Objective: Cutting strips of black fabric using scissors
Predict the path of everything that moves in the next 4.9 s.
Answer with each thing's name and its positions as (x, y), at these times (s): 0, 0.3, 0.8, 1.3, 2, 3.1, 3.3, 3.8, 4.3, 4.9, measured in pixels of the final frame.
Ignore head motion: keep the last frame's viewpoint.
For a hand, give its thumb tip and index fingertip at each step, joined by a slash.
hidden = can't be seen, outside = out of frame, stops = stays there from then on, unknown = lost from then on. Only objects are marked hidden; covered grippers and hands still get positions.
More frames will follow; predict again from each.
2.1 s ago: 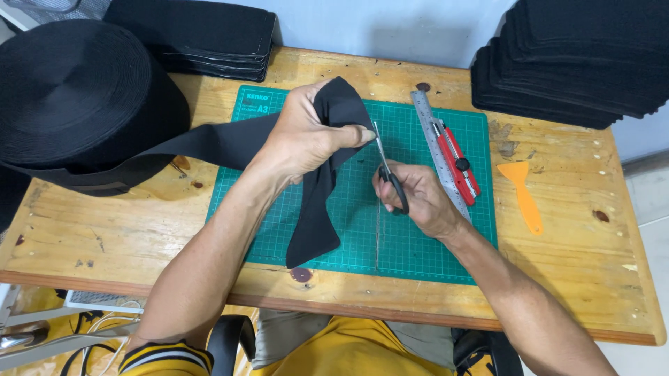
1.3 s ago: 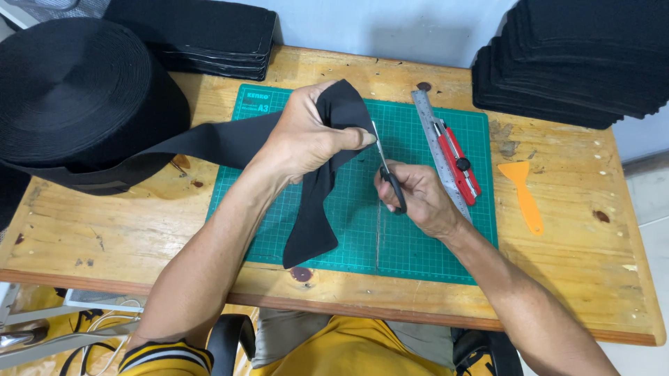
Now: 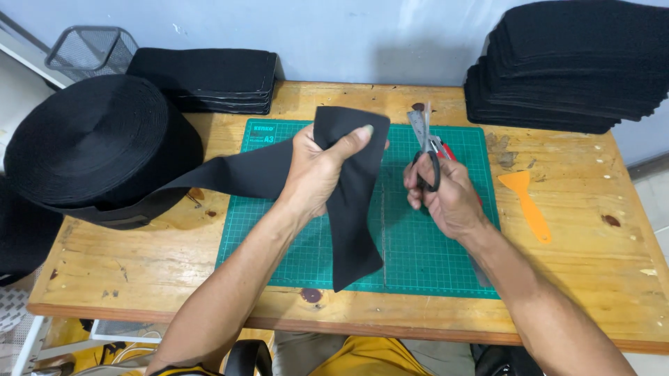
black-handled scissors: (426, 149) (427, 151) (441, 146) (428, 152) (459, 137) (403, 175) (399, 176) stops
cut black fabric strip: (351, 193) (355, 192) (371, 209) (361, 246) (405, 209) (308, 114) (319, 124) (321, 119) (325, 120) (334, 124)
left hand: (378, 128)/(367, 133) (370, 116)/(365, 129) (386, 140)/(381, 146) (408, 200)/(403, 196) (418, 207)/(416, 139) (363, 137)/(345, 123) (372, 137)/(355, 121) (366, 140)/(353, 129) (368, 143)/(358, 137) (377, 152)/(367, 142)
right hand: (420, 152)/(410, 181) (413, 159)/(407, 177) (413, 165)/(434, 146) (400, 172)/(423, 146) (431, 147)/(459, 140) (386, 188)/(395, 206) (385, 193)/(397, 210) stops

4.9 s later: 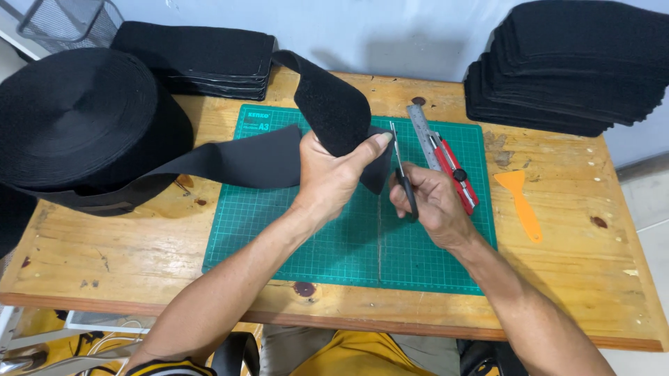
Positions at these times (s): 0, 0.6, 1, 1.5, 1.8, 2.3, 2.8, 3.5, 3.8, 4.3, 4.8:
black-handled scissors: (402, 173) (401, 173) (397, 171) (398, 171) (397, 170) (396, 170) (396, 173) (392, 176) stops
right hand: (385, 187)/(394, 206) (381, 187)/(388, 201) (381, 186)/(383, 199) (383, 183)/(378, 198) (383, 184)/(382, 202) (386, 182)/(383, 204) (386, 182)/(384, 205) (384, 187)/(385, 208) (382, 191)/(385, 211) stops

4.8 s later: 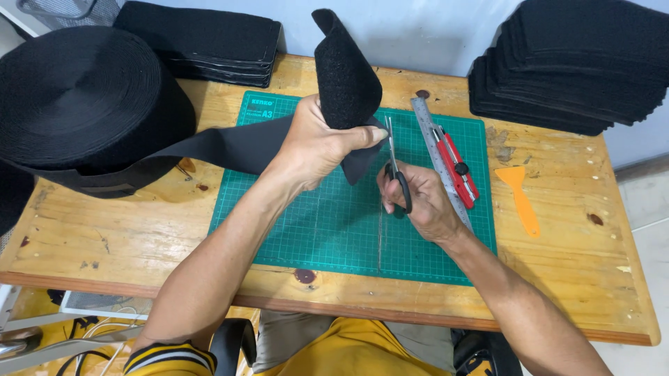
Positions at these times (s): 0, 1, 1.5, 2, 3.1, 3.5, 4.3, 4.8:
black-handled scissors: (394, 167) (392, 171) (389, 172) (390, 174) (386, 179) stops
cut black fabric strip: (349, 90) (356, 91) (354, 91) (357, 94) (358, 101) (358, 101) (358, 101) (352, 97)
left hand: (375, 133)/(368, 122) (370, 137)/(364, 130) (370, 141)/(366, 132) (370, 145)/(367, 134) (363, 145)/(360, 132) (364, 147)/(362, 135) (361, 148)/(358, 137) (360, 141)/(357, 130)
right hand: (386, 181)/(385, 202) (387, 181)/(385, 204) (383, 187)/(388, 209) (384, 189)/(381, 207) (380, 192)/(383, 212) (378, 190)/(381, 211) (384, 190)/(382, 212) (374, 193)/(385, 214)

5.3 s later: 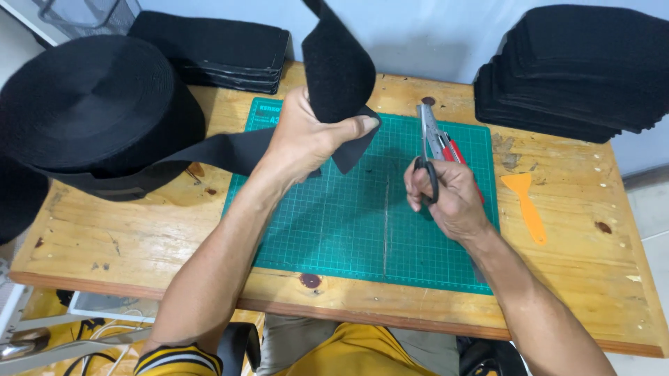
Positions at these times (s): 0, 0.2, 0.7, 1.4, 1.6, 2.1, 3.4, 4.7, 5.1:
black-handled scissors: (424, 160) (430, 158) (423, 161) (404, 168) stops
cut black fabric strip: (340, 81) (336, 83) (320, 81) (342, 111) (340, 109) (344, 110) (346, 110) (348, 106) (352, 106)
left hand: (365, 121)/(354, 114) (363, 118)/(355, 113) (366, 107)/(352, 91) (391, 134)/(375, 119) (388, 134)/(373, 119) (387, 134)/(374, 121) (390, 138)/(379, 124) (392, 131)/(382, 122) (393, 135)/(383, 128)
right hand: (413, 169)/(411, 189) (423, 168)/(411, 192) (418, 171)/(404, 193) (384, 179)/(387, 199) (382, 179)/(387, 199) (388, 177)/(392, 202) (388, 178)/(385, 202) (395, 179)/(387, 197) (392, 180)/(391, 202)

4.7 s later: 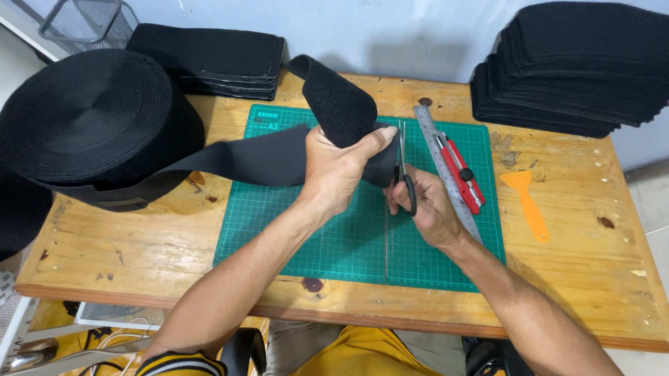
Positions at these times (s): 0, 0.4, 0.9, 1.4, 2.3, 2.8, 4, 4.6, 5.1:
black-handled scissors: (403, 171) (404, 171) (404, 173) (404, 173) (443, 147) (460, 133) (423, 157) (399, 173) (398, 171)
cut black fabric strip: (344, 111) (348, 111) (348, 110) (346, 107) (281, 76) (253, 71) (313, 93) (334, 115) (335, 116)
left hand: (389, 134)/(378, 125) (390, 138)/(379, 131) (386, 142)/(377, 134) (383, 139)/(374, 131) (325, 79)/(304, 83) (291, 61)/(277, 64) (365, 111)/(344, 93) (384, 137)/(368, 124) (382, 139)/(368, 125)
right hand: (393, 181)/(386, 200) (390, 183)/(390, 204) (393, 186)/(392, 209) (391, 190)/(398, 214) (443, 158)/(424, 180) (457, 145)/(429, 162) (407, 169)/(405, 185) (382, 185)/(386, 198) (380, 182)/(388, 201)

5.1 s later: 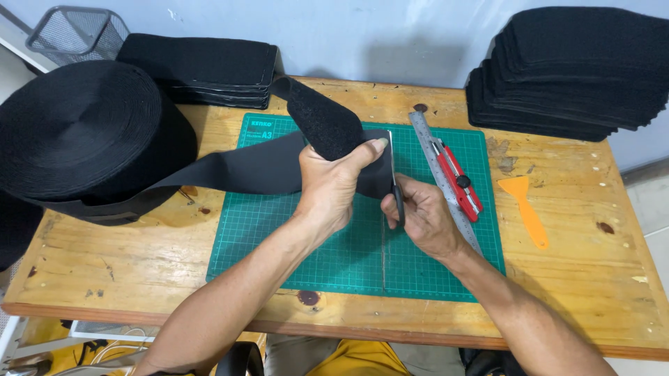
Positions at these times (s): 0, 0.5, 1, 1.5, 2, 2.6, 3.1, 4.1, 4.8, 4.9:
cut black fabric strip: (330, 126) (332, 127) (332, 127) (334, 130) (335, 126) (337, 126) (337, 121) (335, 112) stops

